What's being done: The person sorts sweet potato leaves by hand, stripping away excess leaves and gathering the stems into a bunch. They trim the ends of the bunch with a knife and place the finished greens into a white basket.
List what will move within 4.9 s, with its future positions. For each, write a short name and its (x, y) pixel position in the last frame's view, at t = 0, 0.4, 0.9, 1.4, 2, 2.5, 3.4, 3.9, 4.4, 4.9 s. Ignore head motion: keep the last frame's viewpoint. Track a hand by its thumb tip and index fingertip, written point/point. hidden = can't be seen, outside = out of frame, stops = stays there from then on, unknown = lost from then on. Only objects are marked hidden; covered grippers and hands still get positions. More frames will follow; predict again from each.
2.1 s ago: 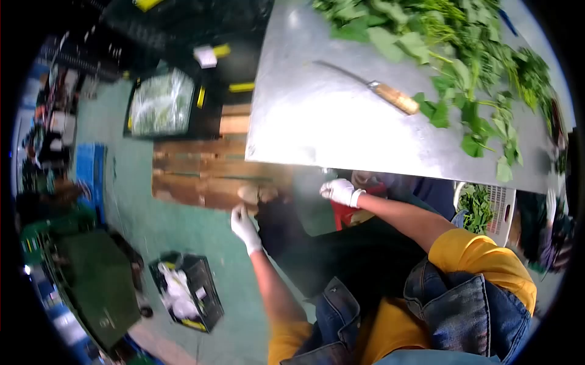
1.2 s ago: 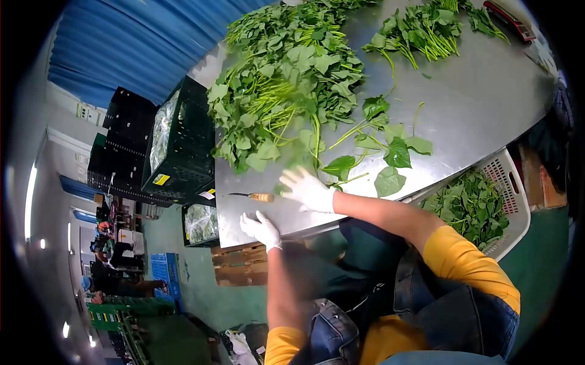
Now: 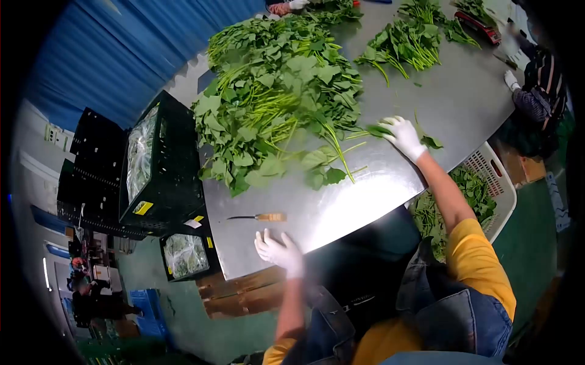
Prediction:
pile of sweet potato greens: (292, 96) (292, 96) (292, 96) (292, 96) (292, 96) (292, 96) (284, 88) (282, 89) (318, 110) (319, 106)
thick sweet potato stem: (335, 144) (335, 144) (342, 137) (349, 133) (335, 149) (477, 172) hidden hidden hidden hidden
loose sweet potato leaves: (384, 131) (453, 194) hidden hidden hidden hidden hidden hidden hidden hidden
left hand: (283, 234)/(266, 230) (288, 235)/(271, 228) (287, 239)/(271, 232) (287, 236)/(276, 230) (353, 170)/(357, 170) (376, 181)/(370, 166) (255, 162)/(236, 135) (256, 161)/(237, 136) (249, 161)/(235, 137) (345, 182)/(343, 152)
right hand: (385, 137)/(381, 124) (448, 184)/(457, 163) (349, 154)/(346, 157) (358, 171)/(350, 168) (366, 194)/(363, 178) (454, 201)/(455, 196) (327, 85)/(324, 55) (335, 72)/(319, 62) (359, 150)/(345, 123) (357, 90)/(361, 61)

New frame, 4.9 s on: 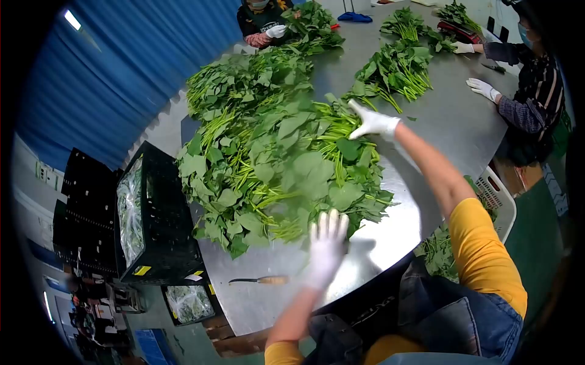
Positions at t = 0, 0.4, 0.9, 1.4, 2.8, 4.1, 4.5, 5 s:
bunch of sweet potato stems: hidden hidden (383, 185) (388, 193) (301, 242) (336, 240) (339, 242) (307, 256)
left hand: (345, 241)/(341, 214) (289, 211)/(288, 205) (309, 262)/(301, 245) (329, 264)/(331, 256) (308, 241)/(315, 236) (348, 256)/(343, 250) (353, 259)/(344, 254) (310, 248)/(314, 239)
right hand: (350, 140)/(351, 102) (330, 170)/(341, 131) (403, 170)/(390, 153) (385, 229)/(378, 241) (445, 209)/(433, 203) (343, 241)/(342, 238) (354, 251)/(348, 246) (385, 166)/(378, 144)

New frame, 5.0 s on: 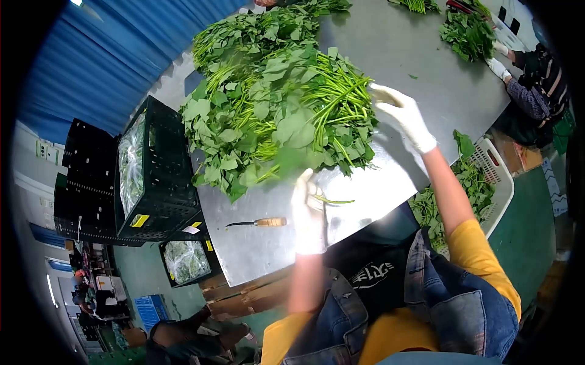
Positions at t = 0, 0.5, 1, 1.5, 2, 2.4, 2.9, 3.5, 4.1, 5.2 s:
bunch of sweet potato stems: (306, 190) (280, 211) (280, 192) (303, 162) (327, 146) (314, 154) (299, 171) (280, 194) (291, 163) (397, 154)
left hand: (309, 181)/(313, 174) (283, 191)/(285, 179) (295, 172)/(299, 162) (323, 150)/(326, 139) (348, 161)/(350, 155) (337, 158)/(334, 155) (298, 165)/(309, 159) (281, 176)/(291, 165) (313, 156)/(311, 148) (400, 164)/(396, 144)
right hand: (384, 103)/(378, 82) (372, 92)/(366, 83) (350, 152)/(339, 163) (364, 167)/(346, 172) (356, 177)/(341, 163) (393, 147)/(389, 152) (418, 133)/(403, 128) (358, 99)/(351, 108) (356, 174)/(350, 175) (483, 205)/(473, 194)

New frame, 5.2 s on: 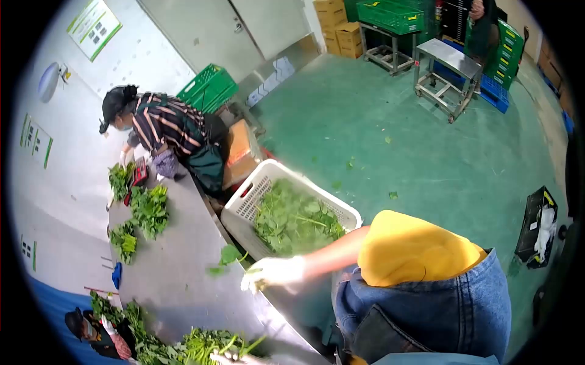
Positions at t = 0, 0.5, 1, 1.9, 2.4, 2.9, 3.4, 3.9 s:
bunch of sweet potato stems: (224, 351) (230, 333) (253, 364) outside outside outside outside outside
left hand: (229, 351)/(218, 349) (240, 330)/(245, 327) (260, 355)/(264, 348) outside outside outside outside outside
right hand: (248, 277)/(243, 283) (282, 316)/(276, 315) (297, 337)/(295, 337) outside/(243, 362) (288, 352)/(282, 351) outside (232, 254)/(229, 263) (260, 347)/(262, 348)

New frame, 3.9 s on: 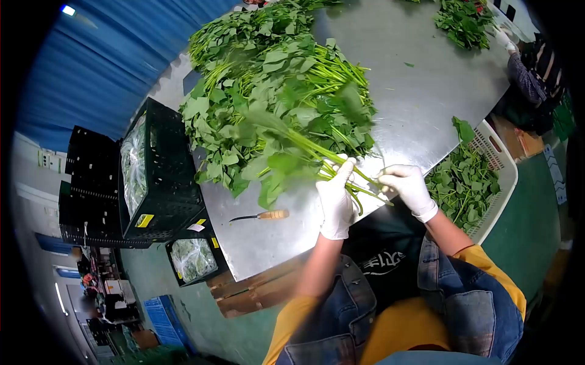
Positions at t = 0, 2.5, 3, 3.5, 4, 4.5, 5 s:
bunch of sweet potato stems: (315, 160) (272, 179) (262, 191) (274, 183) (273, 187) (276, 180) (297, 171)
small green leaf: hidden (443, 107) (417, 122) stops
left hand: (348, 165)/(346, 162) (303, 178)/(298, 168) (300, 191)/(298, 182) (306, 178)/(306, 172) (298, 183)/(302, 177) (308, 178)/(310, 171) (321, 176)/(323, 173)
right hand: (384, 178)/(380, 178) (461, 124)/(438, 111) (346, 101)/(352, 100) (337, 131)/(339, 135) (356, 111)/(370, 110) (365, 135)/(355, 132) (350, 181)/(347, 171)

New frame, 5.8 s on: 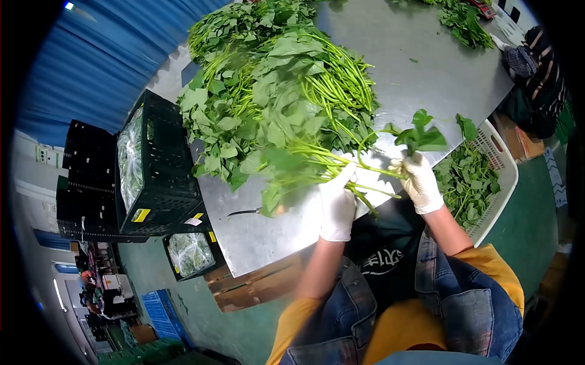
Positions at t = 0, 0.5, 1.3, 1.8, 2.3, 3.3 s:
bunch of sweet potato stems: (315, 160) (308, 157) (333, 151) (296, 155) (311, 149) (281, 169)
left hand: (350, 170)/(351, 166) (343, 167)/(335, 157) (369, 174)/(366, 162) (339, 165)/(340, 165) (346, 171)/(343, 167) (314, 169)/(320, 162)
right hand: (400, 159)/(397, 150) (451, 135)/(419, 126) (394, 148)/(384, 135) (457, 151)/(446, 133) (369, 143)/(362, 131) (365, 128)/(364, 121)

